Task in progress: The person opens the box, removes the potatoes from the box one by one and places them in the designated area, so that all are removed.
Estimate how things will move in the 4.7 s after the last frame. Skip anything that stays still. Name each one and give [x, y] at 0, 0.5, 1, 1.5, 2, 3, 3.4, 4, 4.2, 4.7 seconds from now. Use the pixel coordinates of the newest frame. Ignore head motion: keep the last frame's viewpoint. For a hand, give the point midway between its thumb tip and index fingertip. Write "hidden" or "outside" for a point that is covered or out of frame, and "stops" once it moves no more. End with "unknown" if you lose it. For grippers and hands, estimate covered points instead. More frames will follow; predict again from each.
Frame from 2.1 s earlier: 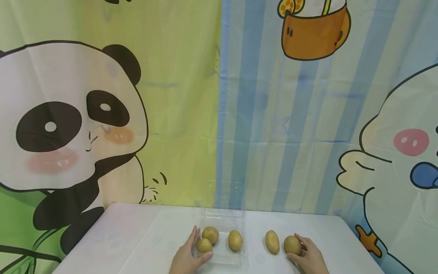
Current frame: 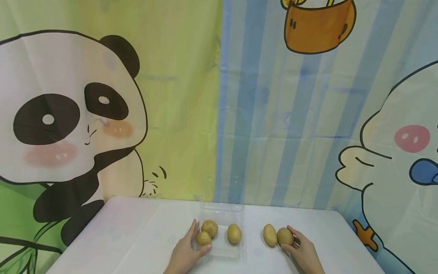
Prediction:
right hand: [283, 237] [286, 239] [285, 237] [286, 236] [289, 231] [262, 221] [239, 223] [230, 229] [231, 230] [231, 234]

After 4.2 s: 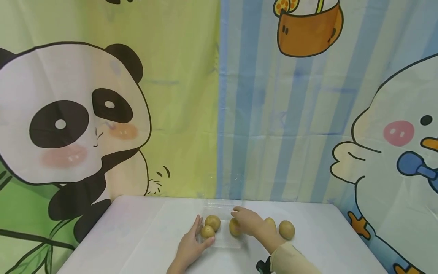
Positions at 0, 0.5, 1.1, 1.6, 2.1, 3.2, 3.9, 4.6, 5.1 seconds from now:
oval yellow potato: [235, 228] [234, 227] [233, 229] [231, 230] [230, 229] [227, 227] [226, 226] [228, 219] [231, 215]
right hand: [232, 223] [232, 227] [235, 231] [233, 231] [229, 233] [223, 229] [222, 228] [224, 221] [227, 216]

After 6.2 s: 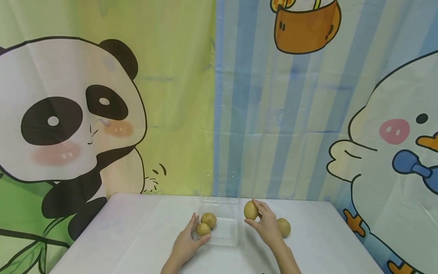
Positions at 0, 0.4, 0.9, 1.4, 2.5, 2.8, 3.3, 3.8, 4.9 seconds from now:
oval yellow potato: [250, 211] [257, 210] [259, 211] [262, 211] [267, 213] [270, 213] [277, 215] [285, 218] [297, 223]
right hand: [247, 212] [253, 210] [255, 211] [259, 211] [265, 212] [267, 213] [275, 214] [284, 217] [297, 222]

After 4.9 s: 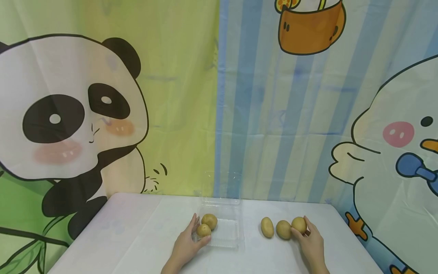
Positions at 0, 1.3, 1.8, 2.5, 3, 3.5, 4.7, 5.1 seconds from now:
right hand: [299, 224] [298, 231] [299, 231] [300, 227] [301, 219] [284, 212] [223, 220] [210, 223]

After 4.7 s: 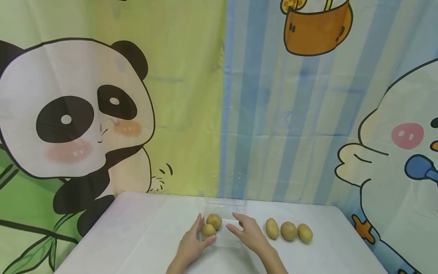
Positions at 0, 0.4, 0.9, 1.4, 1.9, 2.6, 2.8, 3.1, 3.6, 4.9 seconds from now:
round brownish potato: [214, 221] [214, 221] [213, 221] [213, 221] [215, 221] [217, 221] [216, 221] [217, 221] [218, 221] [229, 218]
right hand: [228, 221] [215, 222] [212, 225] [212, 221] [211, 224] [213, 225] [213, 224] [213, 224] [214, 224] [225, 220]

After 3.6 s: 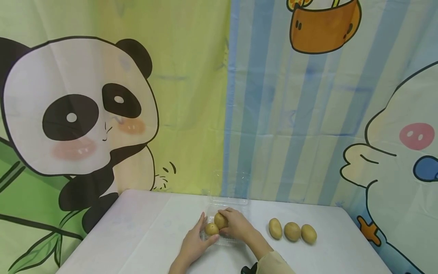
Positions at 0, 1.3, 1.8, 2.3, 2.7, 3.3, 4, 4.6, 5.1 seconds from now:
round brownish potato: [221, 220] [232, 218] [241, 220] [251, 223] [253, 224] [260, 226] [276, 234] [281, 240] [283, 243]
right hand: [217, 223] [228, 219] [238, 222] [248, 224] [250, 225] [257, 227] [273, 236] [280, 242] [282, 245]

